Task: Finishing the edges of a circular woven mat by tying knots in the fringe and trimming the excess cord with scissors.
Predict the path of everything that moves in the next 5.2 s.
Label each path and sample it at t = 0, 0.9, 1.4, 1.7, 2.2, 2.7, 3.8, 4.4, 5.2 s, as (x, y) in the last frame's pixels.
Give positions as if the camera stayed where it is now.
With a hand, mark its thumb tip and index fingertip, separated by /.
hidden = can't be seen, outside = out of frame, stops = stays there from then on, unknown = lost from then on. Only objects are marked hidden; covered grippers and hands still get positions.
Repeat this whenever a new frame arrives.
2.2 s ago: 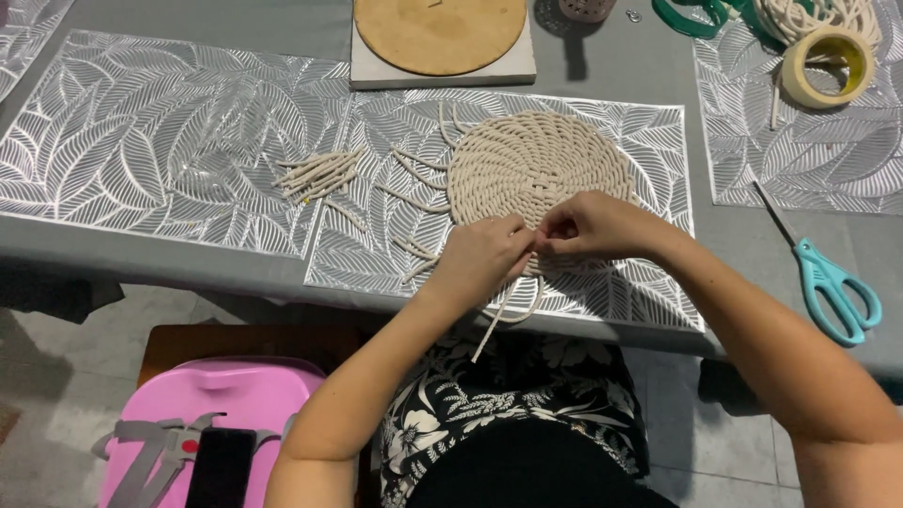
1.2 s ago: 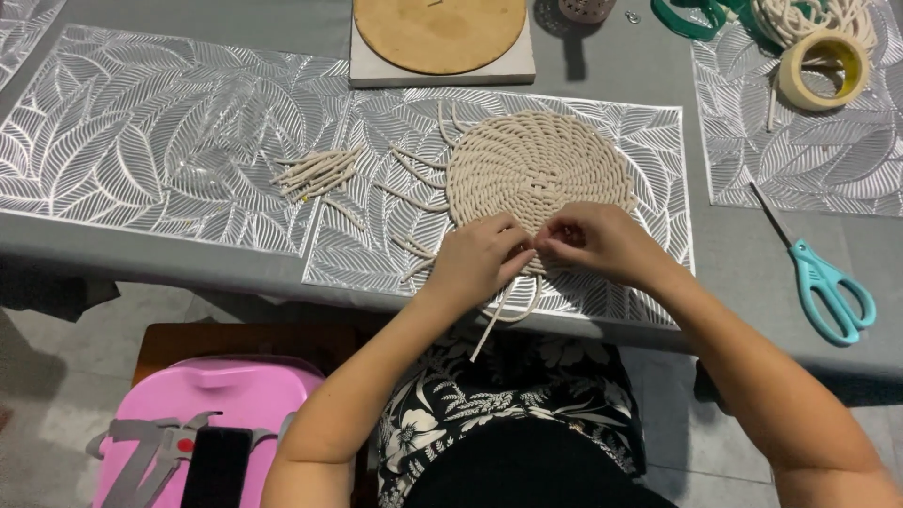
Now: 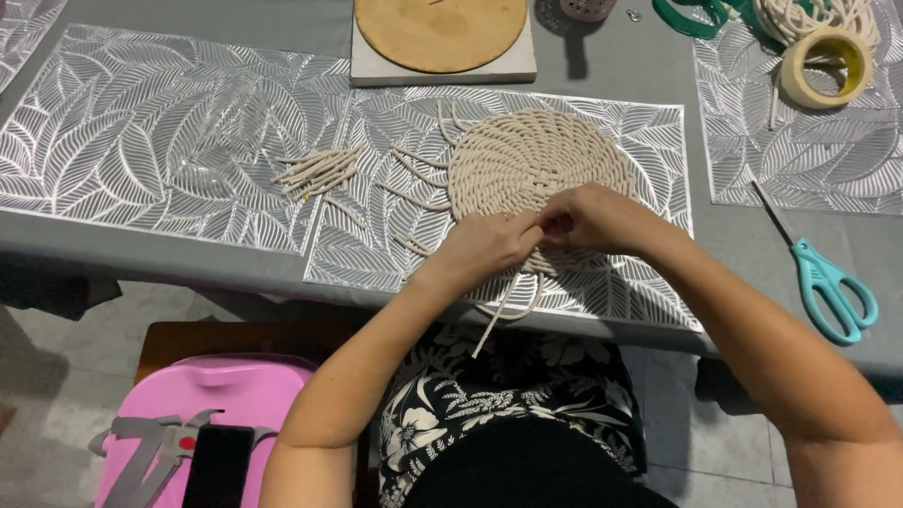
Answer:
turquoise-handled scissors: (815, 270) (815, 270) (815, 270) (815, 270) (815, 270) (813, 273) (578, 343) (582, 344) (787, 253)
left hand: (521, 236)/(527, 232) (537, 250)/(530, 240) (530, 248)/(520, 244) (527, 239)/(528, 227) (539, 269)/(537, 235) (513, 310)/(511, 306) (528, 329)/(538, 328) (540, 330)/(547, 341) (510, 267)/(506, 257)
right hand: (547, 246)/(542, 240) (548, 242)/(549, 234) (542, 254)/(545, 240) (543, 244)/(547, 240) (640, 231)/(642, 215) (831, 312)/(836, 269) (568, 356)/(561, 362) (562, 354)/(581, 364) (589, 284)/(571, 284)

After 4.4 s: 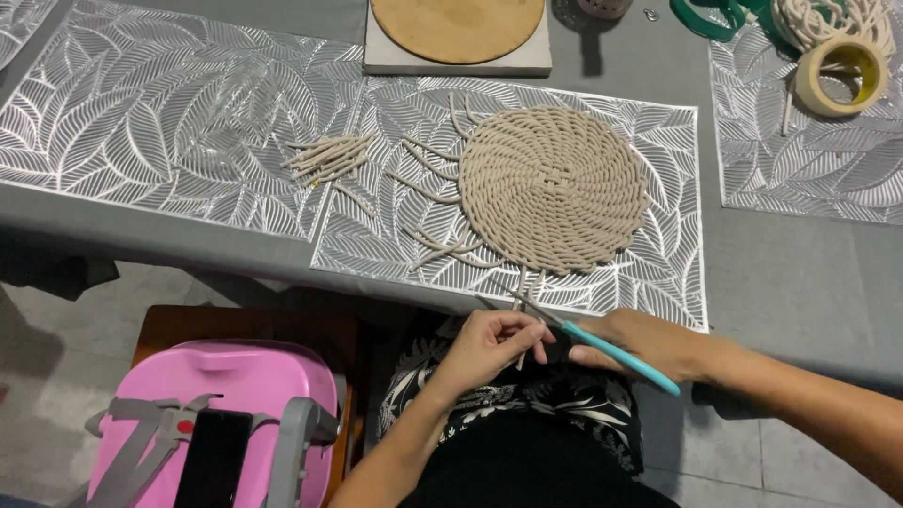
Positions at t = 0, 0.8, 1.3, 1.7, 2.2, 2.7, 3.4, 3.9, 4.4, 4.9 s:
turquoise-handled scissors: (590, 340) (798, 258) stops
left hand: (546, 326)/(553, 337) (517, 262)/(513, 251) (539, 270)/(533, 263) (541, 270)/(532, 259) (545, 284)/(532, 263) (541, 267)/(539, 258) (542, 274)/(536, 257) (548, 268)/(538, 260) (546, 252)/(548, 248) (531, 271)/(533, 263)
right hand: (568, 350)/(586, 360) (596, 282)/(578, 281) (561, 275)/(560, 268) (549, 273)/(557, 268) (545, 284)/(562, 273) (553, 271)/(556, 261) (550, 275)/(551, 259) (557, 274)/(561, 261) (561, 274)/(566, 256) (549, 273)/(552, 263)

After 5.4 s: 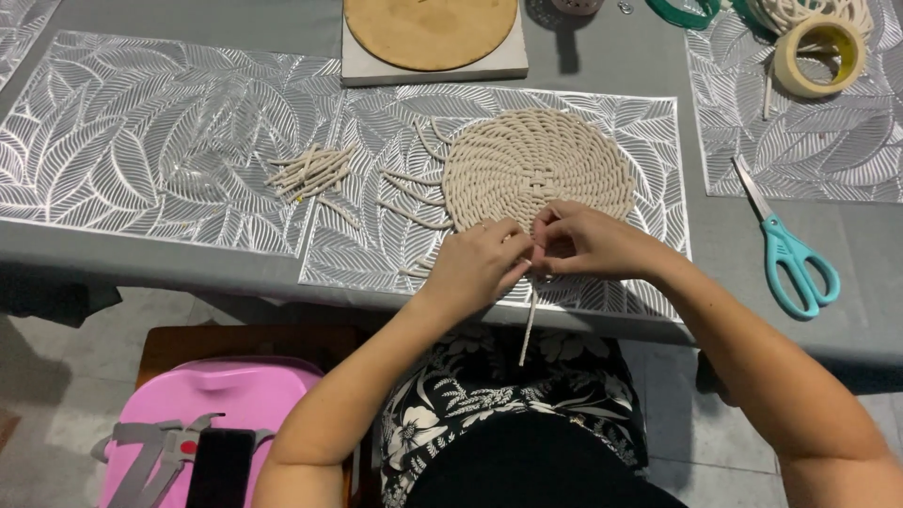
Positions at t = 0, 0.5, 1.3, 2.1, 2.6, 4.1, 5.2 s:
left hand: (528, 264)/(524, 250) (532, 257)/(524, 252) (530, 263)/(527, 249) (522, 262)/(524, 246) (526, 254)/(523, 253) (524, 246)/(518, 243) (521, 256)/(516, 245)
right hand: (537, 274)/(544, 266) (536, 271)/(545, 259) (545, 264)/(546, 256) (537, 266)/(541, 256) (534, 259)/(538, 253) (535, 254)/(539, 249) (532, 247)/(538, 241)

